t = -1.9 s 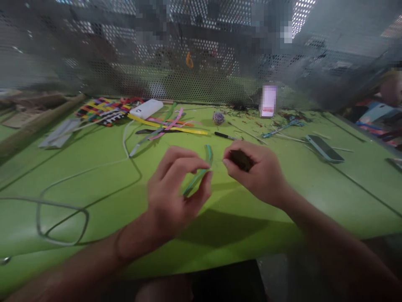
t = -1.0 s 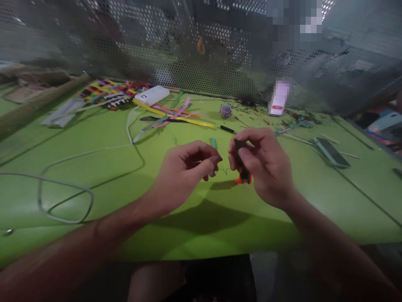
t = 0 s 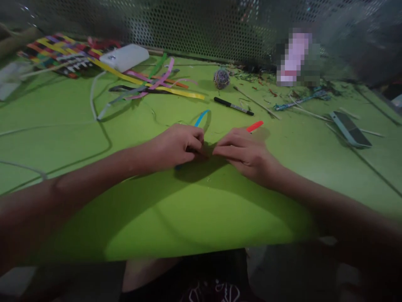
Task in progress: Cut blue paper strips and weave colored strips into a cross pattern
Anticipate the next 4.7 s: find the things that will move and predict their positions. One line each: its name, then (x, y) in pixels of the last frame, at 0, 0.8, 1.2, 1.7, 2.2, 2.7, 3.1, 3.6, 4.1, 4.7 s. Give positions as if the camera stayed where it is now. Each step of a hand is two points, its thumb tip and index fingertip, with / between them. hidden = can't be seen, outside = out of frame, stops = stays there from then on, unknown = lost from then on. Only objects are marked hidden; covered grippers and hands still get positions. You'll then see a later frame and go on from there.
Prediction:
thin curly blue paper sliver: hidden hidden hidden hidden (214, 145) (214, 156) (211, 172) (210, 174) (209, 177) (208, 183)
blue paper strip: (197, 124) (198, 123) (201, 125) (198, 126) (216, 122) stops
left hand: (197, 153)/(203, 162) (201, 155)/(201, 163) (198, 154)/(199, 160) (198, 152)/(196, 161) (212, 144)/(212, 136) (222, 145)/(217, 140) (223, 145)/(216, 140) (227, 153)/(222, 149) (233, 152)/(221, 152) (225, 158)/(222, 162)
right hand: (221, 154)/(211, 157) (219, 154)/(211, 162) (218, 153)/(216, 165) (218, 153)/(214, 163) (229, 145)/(224, 143) (234, 156)/(225, 154) (232, 150)/(227, 152) (230, 150)/(228, 154) (231, 167)/(242, 143) (239, 152)/(233, 154)

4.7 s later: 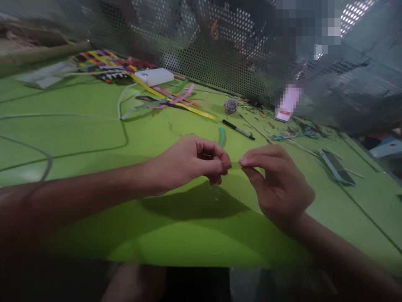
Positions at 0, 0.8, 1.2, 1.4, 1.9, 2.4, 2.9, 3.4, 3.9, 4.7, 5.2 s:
thin curly blue paper sliver: (215, 190) (214, 204) stops
left hand: (232, 170)/(229, 172) (243, 178)/(239, 184) (244, 176)/(242, 182) (245, 177)/(242, 184) (244, 178)/(244, 184) (245, 179)/(244, 184) (243, 180)/(242, 184) (246, 182)/(241, 186) (247, 184)/(240, 186) (244, 184)/(239, 187) (242, 183)/(241, 187)
right hand: (244, 166)/(240, 166) (250, 177)/(240, 178) (249, 177)/(239, 178) (250, 175)/(240, 177) (249, 177)/(239, 177) (249, 179)/(241, 177) (249, 180)/(240, 177) (251, 179)/(240, 177) (248, 181)/(238, 178) (248, 181)/(239, 177) (248, 182)/(241, 179)

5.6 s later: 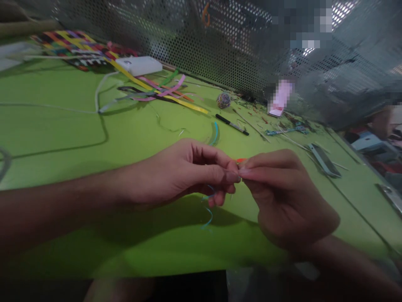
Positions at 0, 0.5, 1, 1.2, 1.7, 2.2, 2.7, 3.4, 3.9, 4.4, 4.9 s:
left hand: (245, 183)/(238, 186) (237, 181)/(238, 185) (240, 181)/(240, 184) (239, 181)/(239, 185) (241, 181)/(239, 184) (245, 183)/(238, 185) (242, 182)/(238, 185) (241, 183)/(238, 185) stops
right hand: (246, 177)/(237, 177) (243, 180)/(234, 181) (243, 178)/(244, 179) (245, 177)/(245, 180) (246, 178)/(246, 182) stops

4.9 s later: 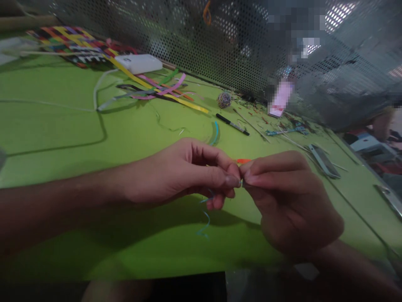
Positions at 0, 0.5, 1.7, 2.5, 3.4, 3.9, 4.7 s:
thin curly blue paper sliver: (204, 205) (203, 204) (202, 204) (201, 204) (202, 204) (205, 202) (214, 198)

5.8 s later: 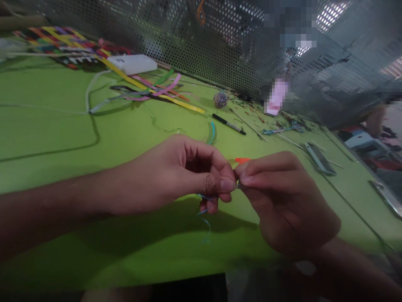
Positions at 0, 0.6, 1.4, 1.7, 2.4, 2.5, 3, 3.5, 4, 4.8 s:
gray metal cutter blade: hidden hidden hidden hidden (252, 185) (237, 189) (242, 193) stops
thin curly blue paper sliver: (205, 204) (204, 203) (204, 203) (204, 200) (187, 182) (183, 183) (187, 185) (189, 189) (225, 167) (223, 181)
left hand: (237, 185)/(231, 191) (241, 188)/(231, 192) (235, 186)/(233, 194) (233, 185)/(232, 192) (213, 179)/(207, 183) (208, 180)/(202, 184) (210, 182)/(206, 188) (211, 185)/(208, 192) (214, 170)/(212, 170) (221, 179)/(213, 191)
right hand: (242, 184)/(243, 186) (243, 185)/(241, 187) (243, 184)/(240, 187) (245, 183)/(244, 186) (226, 193)/(223, 180) (214, 205)/(214, 186) (221, 180)/(212, 182) (220, 182)/(210, 187) (235, 171)/(237, 178) (227, 177)/(226, 184)

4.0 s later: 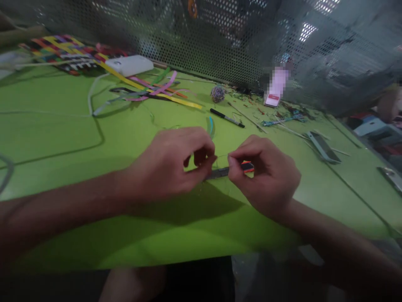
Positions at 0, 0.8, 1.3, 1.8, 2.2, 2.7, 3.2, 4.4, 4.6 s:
thin curly blue paper sliver: (221, 157) (220, 170) (220, 162) hidden hidden hidden hidden hidden hidden
left hand: (211, 160)/(208, 161) (217, 169)/(210, 180) (209, 160)/(207, 173) (217, 164)/(201, 175) (222, 168)/(205, 183) (211, 156)/(200, 169) (190, 124)/(194, 132) (134, 75)/(136, 80) (134, 76)/(137, 81)
right hand: (230, 160)/(232, 167) (223, 167)/(223, 173) (228, 162)/(229, 167) (220, 163)/(221, 167) (221, 167)/(224, 171) (224, 162)/(225, 164) (225, 148)/(227, 149) (279, 123)/(276, 129) (280, 124)/(275, 131)

